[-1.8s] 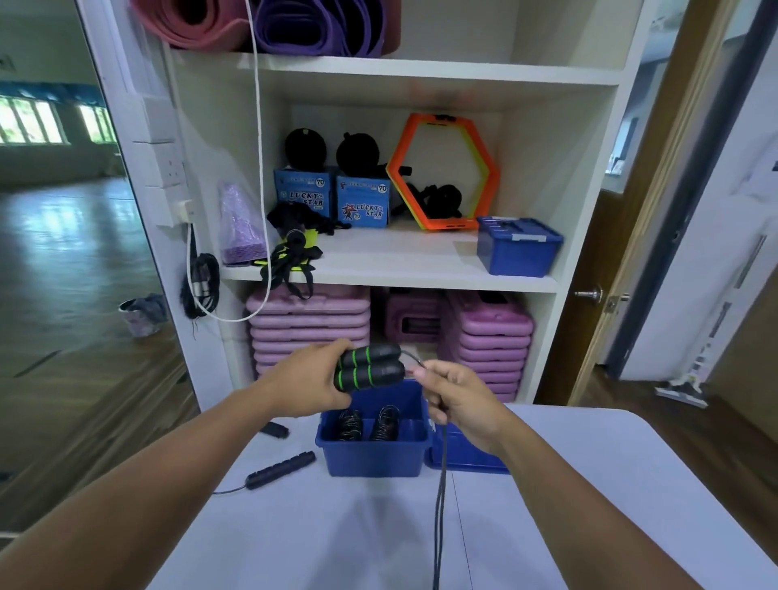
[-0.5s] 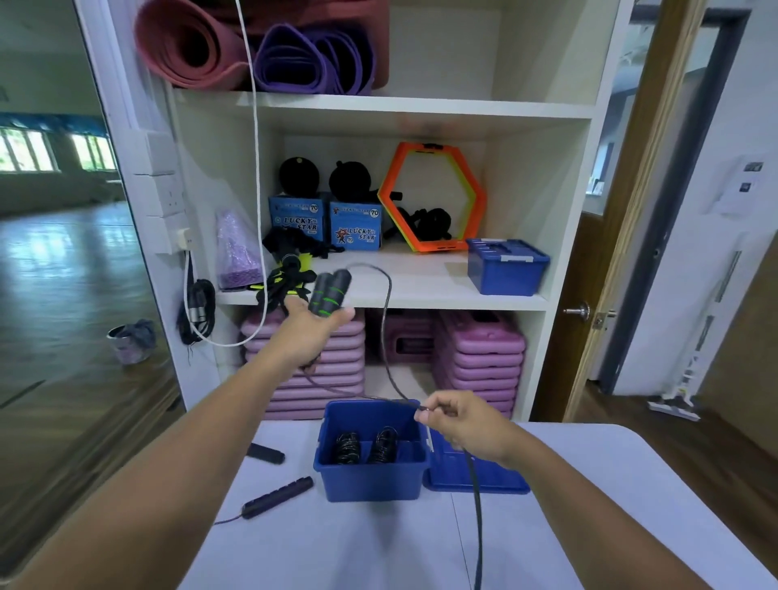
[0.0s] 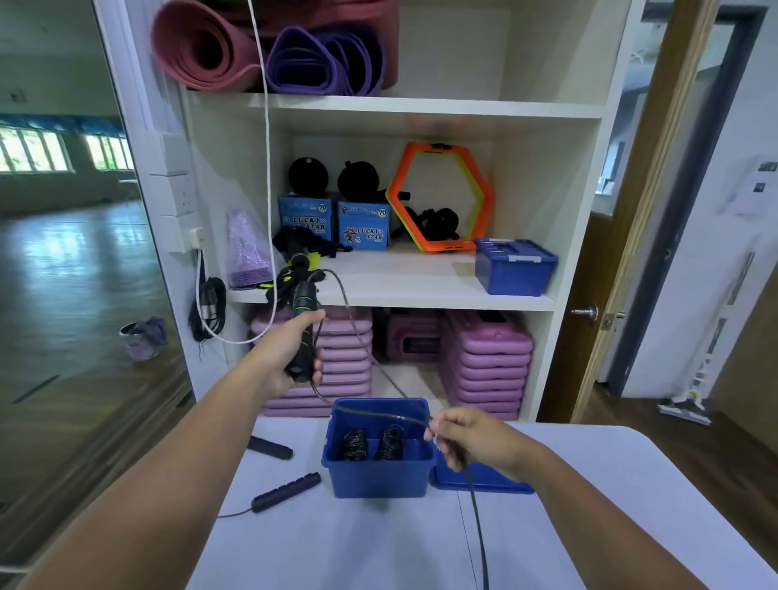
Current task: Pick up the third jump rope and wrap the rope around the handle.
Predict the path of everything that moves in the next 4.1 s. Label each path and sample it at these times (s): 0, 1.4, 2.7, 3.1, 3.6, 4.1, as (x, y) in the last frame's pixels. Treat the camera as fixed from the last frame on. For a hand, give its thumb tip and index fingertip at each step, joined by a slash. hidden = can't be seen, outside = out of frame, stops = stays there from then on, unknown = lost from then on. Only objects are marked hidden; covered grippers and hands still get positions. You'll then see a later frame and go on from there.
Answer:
black jump rope with green-striped handles: (304, 335) (336, 306) (388, 374) (394, 381) (400, 373) (353, 299)
left hand: (329, 314)/(323, 331) (348, 284)/(356, 293) (386, 407)/(368, 366) (401, 415)/(381, 374) (380, 407)/(389, 359) (352, 326)/(335, 274)
right hand: (431, 423)/(426, 444) (382, 355)/(382, 383) (420, 385)/(396, 375) (414, 345)/(403, 371) (436, 337)/(422, 371) (428, 385)/(408, 406)

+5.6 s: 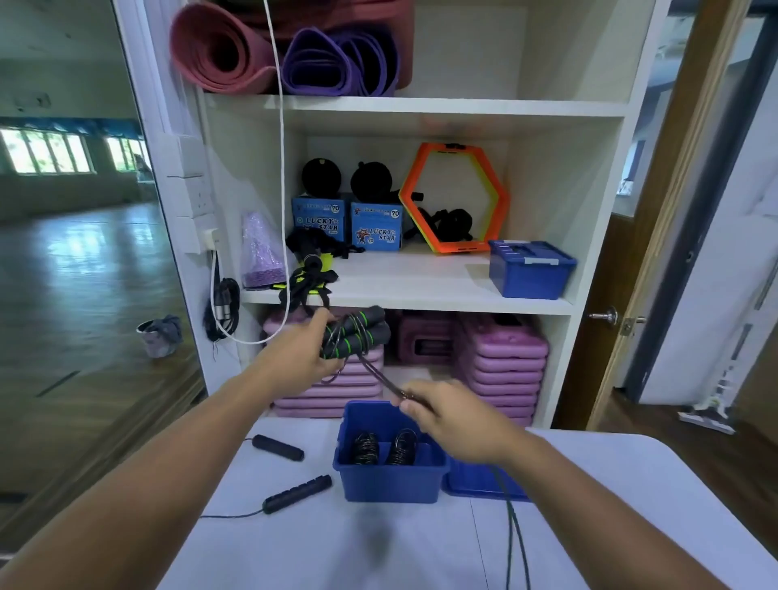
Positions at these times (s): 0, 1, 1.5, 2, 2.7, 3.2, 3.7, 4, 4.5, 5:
black jump rope with green-striped handles: (353, 335) (364, 316) (416, 412) (393, 317) (426, 438) (375, 327) (377, 389) (435, 430) (433, 366) (372, 369)
left hand: (343, 361)/(332, 325) (363, 348)/(351, 308) (396, 435)/(398, 383) (382, 354)/(361, 308) (400, 459)/(398, 402) (365, 358)/(354, 299) (361, 409)/(351, 376) (423, 466)/(402, 401) (426, 414)/(404, 341) (368, 374)/(348, 364)
right hand: (401, 401)/(398, 413) (394, 407)/(382, 421) (408, 355)/(409, 361) (406, 370)/(391, 384) (412, 345)/(409, 347) (395, 401)/(377, 407) (400, 390)/(411, 406) (413, 353)/(415, 355) (409, 412)/(418, 422) (379, 405)/(385, 425)

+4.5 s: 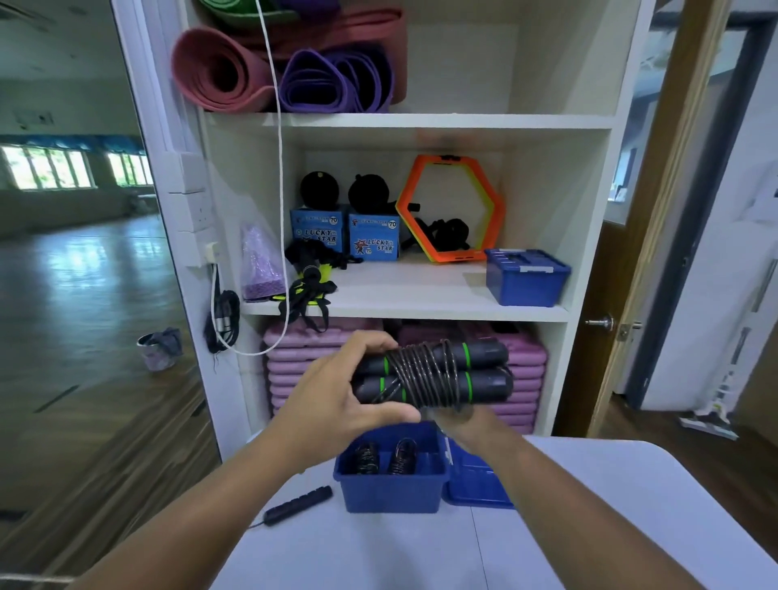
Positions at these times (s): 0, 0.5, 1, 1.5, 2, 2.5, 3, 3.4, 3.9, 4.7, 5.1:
black jump rope with green-striped handles: (428, 373) (369, 378) (390, 403) (398, 415) (379, 407) (361, 397) (358, 404) (350, 402) (356, 407) (343, 379) (339, 382)
left hand: (420, 420)/(398, 349) (366, 383)/(347, 374) (372, 371)/(365, 400) (380, 393)/(358, 389) (387, 407)/(348, 359) (375, 402)/(351, 353) (372, 404)/(352, 356) (366, 407)/(350, 347) (371, 416)/(365, 356) (349, 375)/(344, 333) (351, 383)/(337, 323)
right hand: (406, 420)/(415, 429) (377, 413)/(383, 433) (397, 360)/(387, 375) (379, 392)/(367, 371) (372, 373)/(371, 362) (375, 349)/(367, 364) (372, 355)/(381, 361) (379, 358)/(388, 348) (375, 346)/(378, 349) (372, 338)/(373, 344) (372, 340)/(370, 350)

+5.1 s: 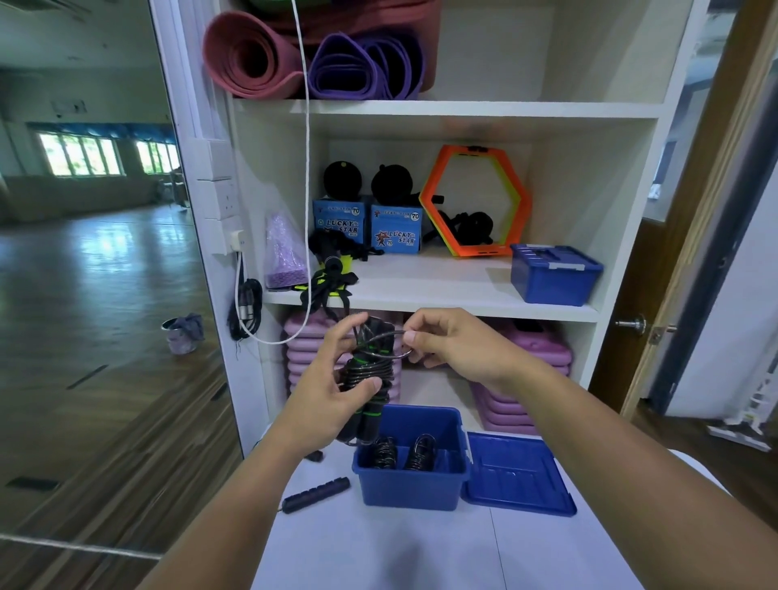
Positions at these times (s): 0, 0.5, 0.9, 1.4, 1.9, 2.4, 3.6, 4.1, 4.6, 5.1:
black jump rope with green-striped handles: (368, 377) (366, 375) (356, 369) (361, 370) (365, 368) (376, 374) (395, 397) (393, 406) (355, 366) (349, 385)
left hand: (379, 379)/(367, 316) (381, 382)/(359, 353) (365, 375)/(356, 345) (370, 381)/(367, 351) (366, 390)/(373, 356) (382, 382)/(368, 347) (405, 389)/(390, 324) (404, 389)/(383, 327) (370, 358)/(345, 290) (354, 371)/(344, 362)
right hand: (403, 335)/(401, 345) (395, 325)/(397, 334) (391, 319)/(388, 322) (388, 314)/(381, 318) (386, 322)/(382, 331) (374, 304)/(371, 303) (388, 325)/(375, 332) (387, 341)/(376, 344) (379, 353)/(364, 346) (349, 415)/(360, 377)

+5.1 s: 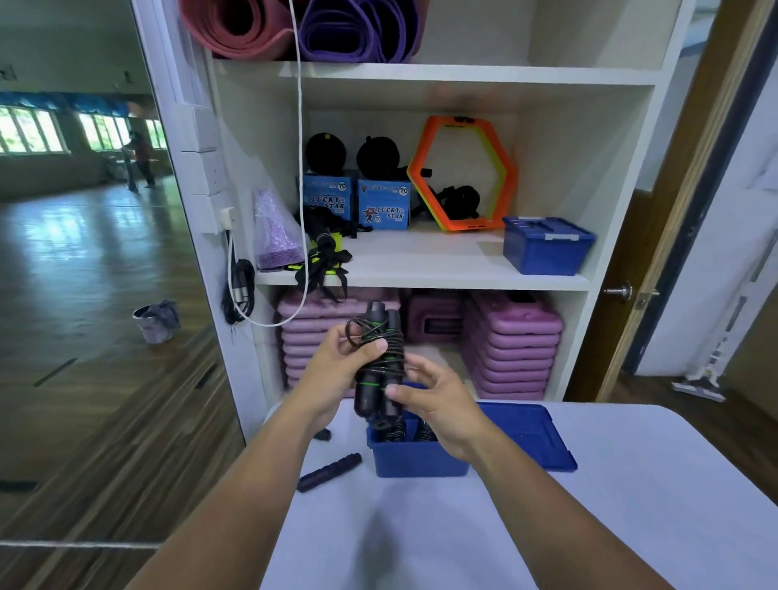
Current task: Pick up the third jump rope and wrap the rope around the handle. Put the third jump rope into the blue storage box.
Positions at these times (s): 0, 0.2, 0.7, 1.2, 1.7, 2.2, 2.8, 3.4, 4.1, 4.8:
black jump rope with green-striped handles: (379, 361) (379, 366) (410, 365) (442, 387) (445, 405) (443, 410) (439, 412) (441, 423) (442, 435) (440, 432)
left hand: (384, 347)/(369, 338) (386, 351)/(375, 340) (398, 343)/(397, 349) (381, 414)/(370, 394) (372, 419)/(374, 392) (371, 420)/(372, 393) (421, 431)/(415, 429) (434, 434)/(420, 439) (428, 431)/(404, 431) (414, 422)/(391, 411)
right hand: (385, 390)/(390, 353) (382, 395)/(392, 361) (415, 388)/(418, 373) (445, 400)/(449, 391) (454, 416)/(458, 407) (448, 435)/(459, 417) (455, 428)/(453, 423) (455, 421)/(434, 382) (438, 434)/(434, 397) (435, 429)/(431, 407)

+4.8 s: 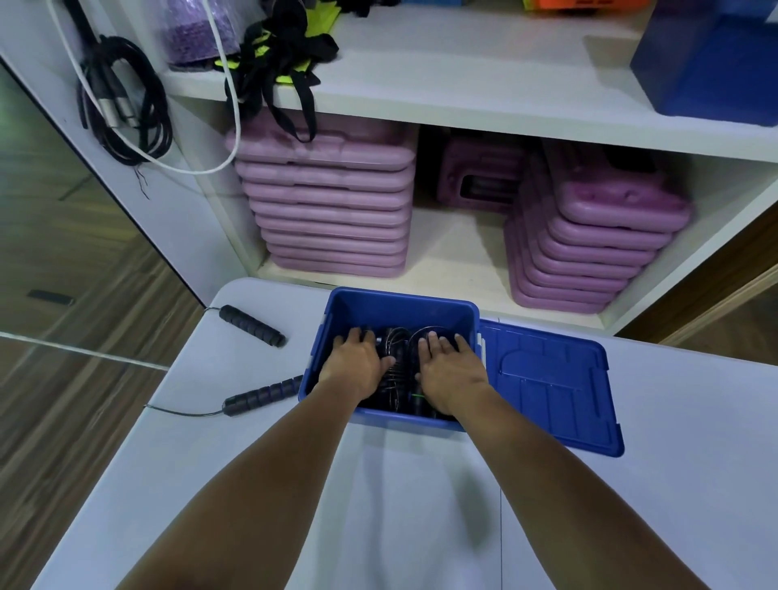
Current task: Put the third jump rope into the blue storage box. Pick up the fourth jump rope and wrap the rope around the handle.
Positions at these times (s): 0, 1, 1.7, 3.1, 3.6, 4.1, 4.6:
black jump rope with blue-striped handles: (263, 395) (236, 368) (257, 364) (62, 222) (59, 266) (146, 257) hidden
left hand: (390, 355)/(364, 328) (227, 333)/(241, 313) (237, 333)/(244, 326) (101, 141)/(33, 106) (131, 107)/(78, 58) (161, 211)/(187, 114) (213, 98)/(227, 128)
right hand: (420, 369)/(424, 333) (242, 372)/(251, 388) (253, 377)/(256, 382) (153, 287)/(242, 158) (173, 368)/(252, 185) (217, 292)/(259, 186) (504, 30)/(403, 102)

